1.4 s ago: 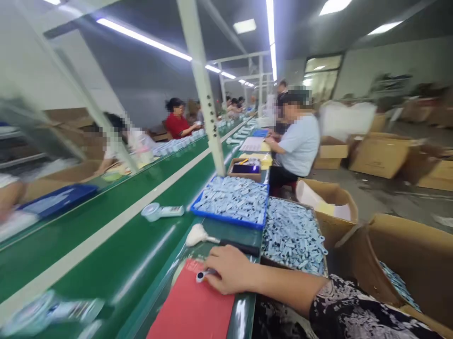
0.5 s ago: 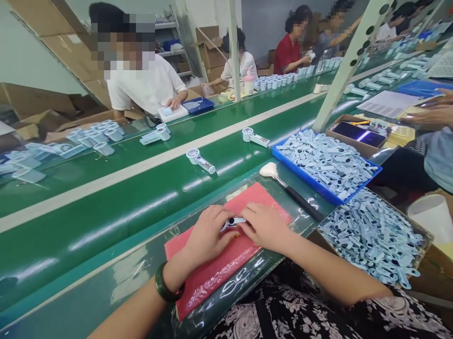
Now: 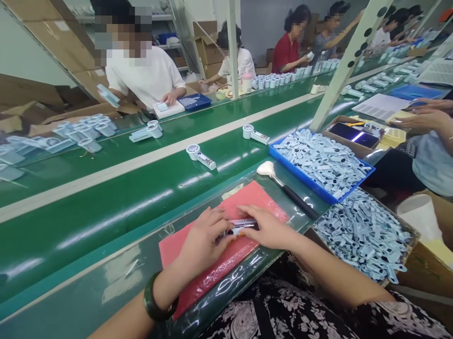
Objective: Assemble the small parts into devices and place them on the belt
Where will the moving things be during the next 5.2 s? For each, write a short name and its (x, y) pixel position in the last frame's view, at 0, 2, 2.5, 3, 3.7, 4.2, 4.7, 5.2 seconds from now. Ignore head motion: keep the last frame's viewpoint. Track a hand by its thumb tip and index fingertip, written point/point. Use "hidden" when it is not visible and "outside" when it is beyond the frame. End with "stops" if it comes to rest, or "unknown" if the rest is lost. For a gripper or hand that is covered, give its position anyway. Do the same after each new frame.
light blue handheld device body: (235, 227) hidden hidden (228, 137) stops
light blue handheld device body: hidden hidden hidden hidden (214, 230) (211, 227) (227, 230) (235, 241)
small light blue cover with black button: hidden hidden hidden (244, 209) (226, 224) (228, 225) (229, 235) (234, 238)

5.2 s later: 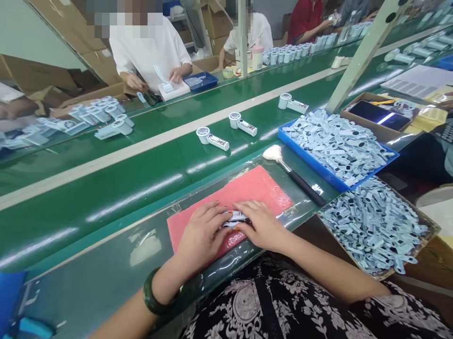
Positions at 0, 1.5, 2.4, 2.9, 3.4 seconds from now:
light blue handheld device body: (231, 220) (174, 133) (182, 134) stops
small light blue cover with black button: hidden hidden hidden (291, 142) (233, 175)
left hand: (229, 226)/(233, 216) (193, 167)/(200, 158) (250, 195)/(260, 196) (246, 186)/(253, 183) (237, 177)/(238, 174)
right hand: (236, 224)/(230, 207) (309, 137)/(312, 134) (311, 134)/(314, 134) (292, 146)/(292, 149) (242, 181)/(240, 180)

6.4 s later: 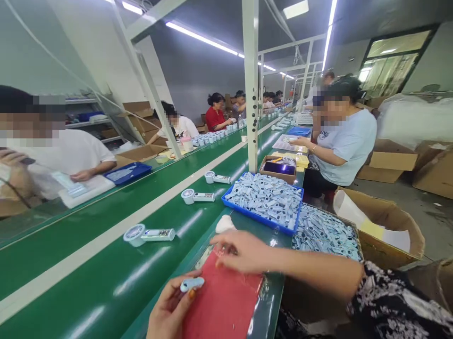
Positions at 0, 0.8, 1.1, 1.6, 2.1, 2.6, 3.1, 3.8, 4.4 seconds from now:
light blue handheld device body: hidden hidden hidden outside outside outside outside (124, 269) (135, 259)
small light blue cover with black button: hidden (218, 326) (218, 323) (216, 299) outside outside outside hidden hidden
right hand: (217, 256)/(211, 241) (222, 324)/(215, 319) (222, 329)/(214, 324) (224, 303)/(216, 299) outside outside outside outside (266, 229)/(262, 227)

